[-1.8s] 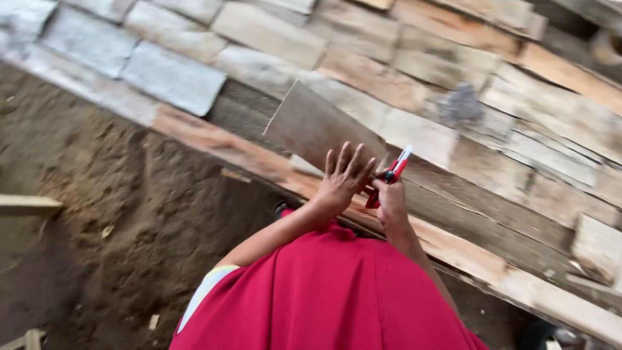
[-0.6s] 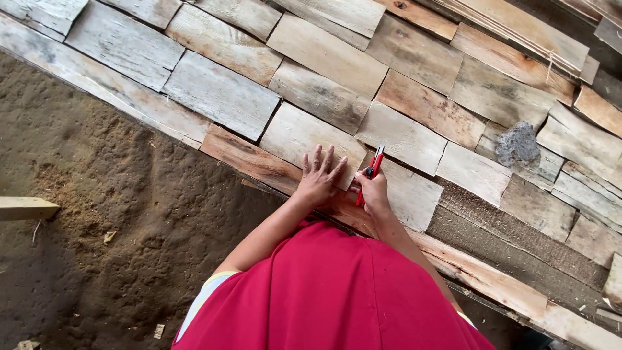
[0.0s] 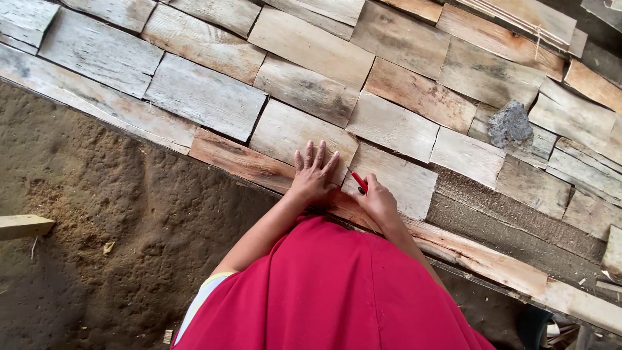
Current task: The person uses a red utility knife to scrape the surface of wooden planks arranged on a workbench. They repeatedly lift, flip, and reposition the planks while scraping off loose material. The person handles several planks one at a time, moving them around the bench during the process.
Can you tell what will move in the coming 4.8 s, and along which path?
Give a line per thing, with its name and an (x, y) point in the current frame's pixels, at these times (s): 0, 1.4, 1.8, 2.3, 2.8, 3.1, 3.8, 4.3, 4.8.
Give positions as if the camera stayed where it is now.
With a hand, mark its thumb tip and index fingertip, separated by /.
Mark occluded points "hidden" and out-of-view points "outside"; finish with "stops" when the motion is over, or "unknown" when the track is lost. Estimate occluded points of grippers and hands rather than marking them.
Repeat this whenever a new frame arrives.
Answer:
red utility knife: (361, 183) (394, 181) (379, 158) (363, 151) (359, 147) (358, 149) (330, 162) (312, 160) (307, 159)
whitish rectangular veneer piece: (393, 181) (410, 183) (410, 189) (407, 194) stops
left hand: (334, 189)/(337, 154) (335, 191)/(339, 155) (336, 190)/(338, 156) (319, 153)/(311, 129) (317, 153)/(308, 129) (317, 153)/(309, 129) (304, 167)/(297, 159) (302, 173)/(296, 171) (298, 174)/(294, 171)
right hand: (352, 194)/(362, 187) (386, 192)/(398, 191) (372, 171)/(382, 158) (350, 163)/(359, 159) (349, 162)/(358, 157) (348, 163)/(357, 156) (325, 173)/(330, 162) (310, 173)/(312, 157) (306, 170)/(308, 155)

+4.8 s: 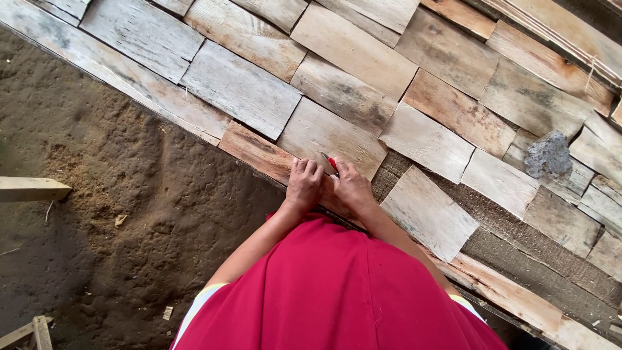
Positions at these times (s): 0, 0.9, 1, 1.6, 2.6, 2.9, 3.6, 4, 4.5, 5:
red utility knife: (333, 164) (346, 156) (346, 153) (313, 144) (324, 148) (327, 166) (350, 148) (346, 149) stops
left hand: (323, 179)/(319, 175) (324, 173)/(321, 162) (323, 173)/(321, 161) (319, 179)/(319, 157) (321, 174)/(321, 159) (320, 173)/(319, 164) (320, 173)/(322, 155) stops
right hand: (332, 176)/(335, 160) (343, 168)/(350, 151) (342, 166)/(349, 148) (320, 158)/(316, 144) (323, 158)/(324, 143) (331, 184)/(330, 167) (344, 156)/(349, 142) (342, 156)/(345, 142) stops

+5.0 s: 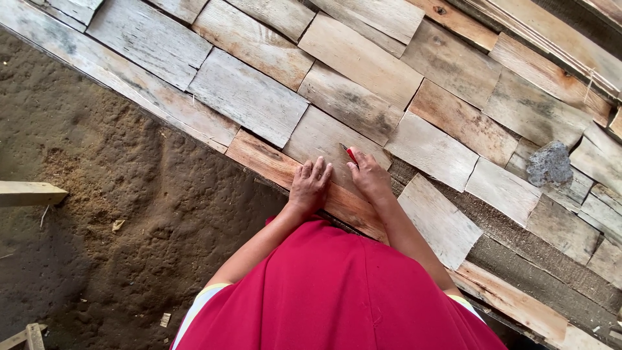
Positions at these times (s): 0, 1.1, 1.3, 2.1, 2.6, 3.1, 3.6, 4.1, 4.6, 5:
red utility knife: (351, 156) (356, 175) (364, 183) (262, 135) (219, 126) (246, 118) (252, 114) (253, 113) (255, 115) (292, 119)
left hand: (328, 182)/(330, 166) (330, 182)/(332, 167) (332, 181)/(334, 169) (209, 127)/(211, 120) (205, 123)/(207, 119) (205, 118)/(210, 104) (221, 108)/(223, 92) (226, 121)/(222, 91) (229, 120)/(223, 89) (256, 114)/(258, 92)
right hand: (350, 164)/(352, 148) (354, 188)/(357, 168) (359, 197)/(364, 181) (254, 144)/(265, 135) (222, 139)/(228, 131) (243, 129)/(252, 121) (244, 126)/(253, 111) (242, 123)/(259, 103) (246, 124)/(262, 104) (282, 128)/(294, 125)

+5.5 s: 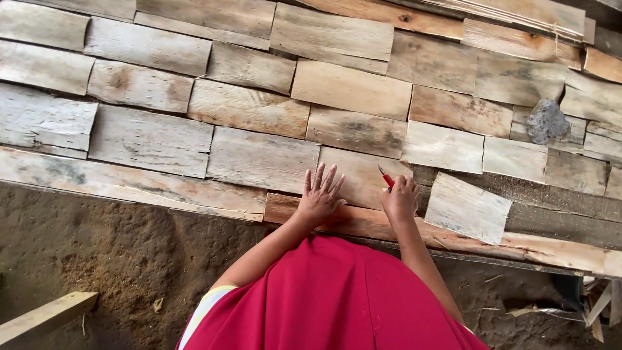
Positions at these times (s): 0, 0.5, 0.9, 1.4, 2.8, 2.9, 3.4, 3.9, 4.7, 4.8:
red utility knife: (388, 180) (392, 181) (427, 194) (499, 212) (509, 204) (510, 203) (505, 199) (503, 199) stops
whitish rectangular veneer piece: (467, 208) (467, 208) (468, 207) (459, 208) (448, 196) stops
left hand: (345, 204)/(344, 178) (347, 203)/(344, 177) (362, 211)/(364, 184) (418, 208)/(417, 197) (439, 227)/(450, 207) (435, 227)/(449, 207) (432, 231)/(449, 207) stops
right hand: (385, 191)/(395, 186) (386, 192)/(398, 186) (416, 197)/(429, 196) (492, 216)/(502, 214) (495, 203)/(501, 195) (495, 203)/(501, 196) (493, 202)/(498, 197) stops

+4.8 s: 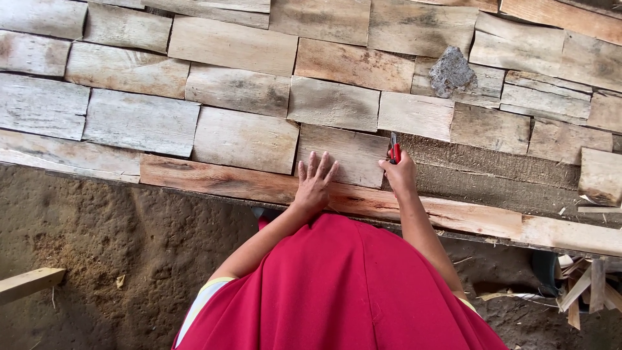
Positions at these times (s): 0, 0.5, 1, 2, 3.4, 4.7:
red utility knife: (395, 154) (392, 151) (394, 145) (406, 143) (306, 184) (469, 221)
left hand: (320, 193)/(337, 164) (320, 192)/(336, 164) (321, 192)/(336, 164) (327, 193)/(344, 167) (297, 195)/(306, 174) (441, 235)/(469, 218)
right hand: (383, 163)/(391, 155) (381, 161)/(392, 146) (379, 157)/(390, 144) (395, 150)/(403, 141) (299, 188)/(302, 177) (459, 232)/(474, 214)

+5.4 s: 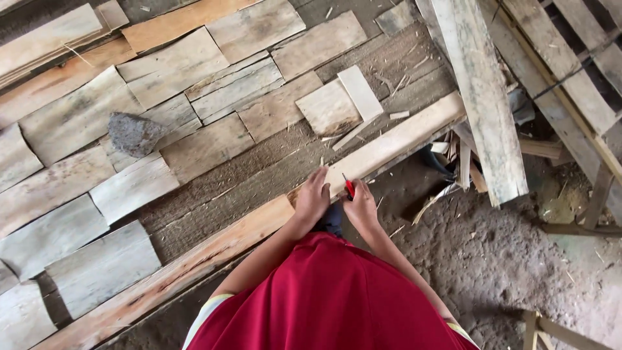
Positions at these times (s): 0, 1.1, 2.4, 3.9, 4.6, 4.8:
red utility knife: (349, 189) (437, 71) (468, 87) (489, 70) (595, 36) (563, 44)
short tan veneer piece: (327, 109) (351, 74) (425, 50) stops
small narrow white veneer strip: (361, 92) (411, 63) (393, 75) stops
long gray-stained veneer plank: (479, 87) (479, 87) (466, 21) (428, 20) (471, 27) (514, 79)
long pale veneer plank: (433, 34) (433, 34) (433, 34) outside outside outside
left hand: (327, 186)/(328, 167) (327, 112)/(323, 107) (428, 101)/(434, 91) (458, 62)/(452, 63) (486, 38)/(450, 37) (480, 37)/(450, 24)
right hand: (341, 194)/(348, 188) (421, 75)/(427, 73) (465, 89)/(473, 82) (485, 77)/(493, 68) (587, 34)/(595, 30) (552, 48)/(552, 51)

